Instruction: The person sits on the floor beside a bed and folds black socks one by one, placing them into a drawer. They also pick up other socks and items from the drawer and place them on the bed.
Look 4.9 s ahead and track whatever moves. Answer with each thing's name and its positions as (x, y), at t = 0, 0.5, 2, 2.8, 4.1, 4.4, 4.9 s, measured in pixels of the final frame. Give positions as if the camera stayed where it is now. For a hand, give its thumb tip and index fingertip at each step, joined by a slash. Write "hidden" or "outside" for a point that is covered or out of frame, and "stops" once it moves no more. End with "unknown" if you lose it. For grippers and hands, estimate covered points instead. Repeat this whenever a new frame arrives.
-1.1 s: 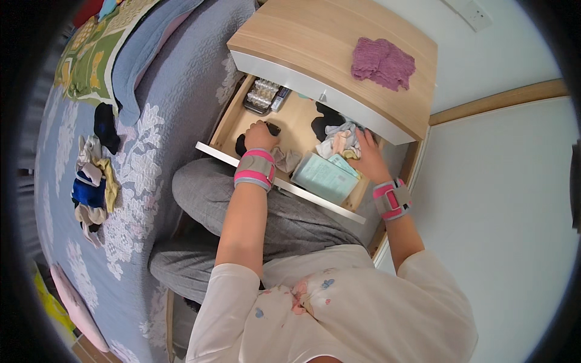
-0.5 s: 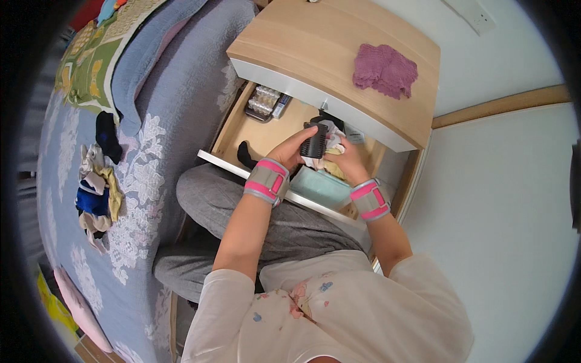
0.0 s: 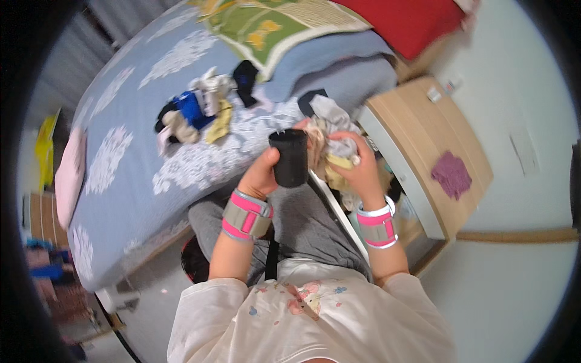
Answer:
black cylindrical container: (290, 158) (177, 124) hidden hidden hidden hidden hidden
bunch of light-colored socks: (329, 141) (212, 99) stops
black socks: (393, 189) (393, 189) (393, 189) (377, 185) (359, 182) (344, 195) (355, 201)
beige sock: (349, 201) (349, 201) (349, 201) (342, 200) (339, 204) (339, 207) (340, 211)
left hand: (270, 152)/(301, 127) (191, 132)/(172, 111) (279, 179)/(275, 160) (348, 224)/(357, 212) (349, 205)/(359, 186) (340, 218)/(342, 196) (353, 210)/(349, 207)
right hand: (326, 163)/(329, 139) (219, 101)/(230, 72) (371, 204)/(374, 193) (373, 196)/(384, 188) (380, 217)/(381, 213) (367, 226)/(368, 218) (359, 230)/(366, 218)

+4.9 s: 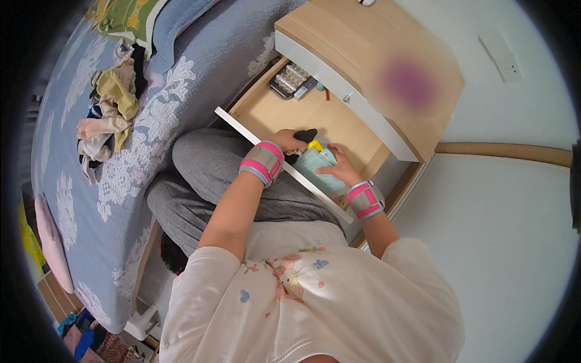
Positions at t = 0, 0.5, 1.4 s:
mint green packets with yellow-capped item: (320, 168) (318, 161) (153, 109)
black socks: (303, 139) (300, 128) (71, 142)
beige sock: (292, 153) (295, 144) (100, 145)
left hand: (305, 149)/(300, 146) (304, 138)/(300, 140) (87, 145)/(89, 133)
right hand: (318, 169)/(323, 153) (314, 164)/(315, 155) (183, 86)/(176, 77)

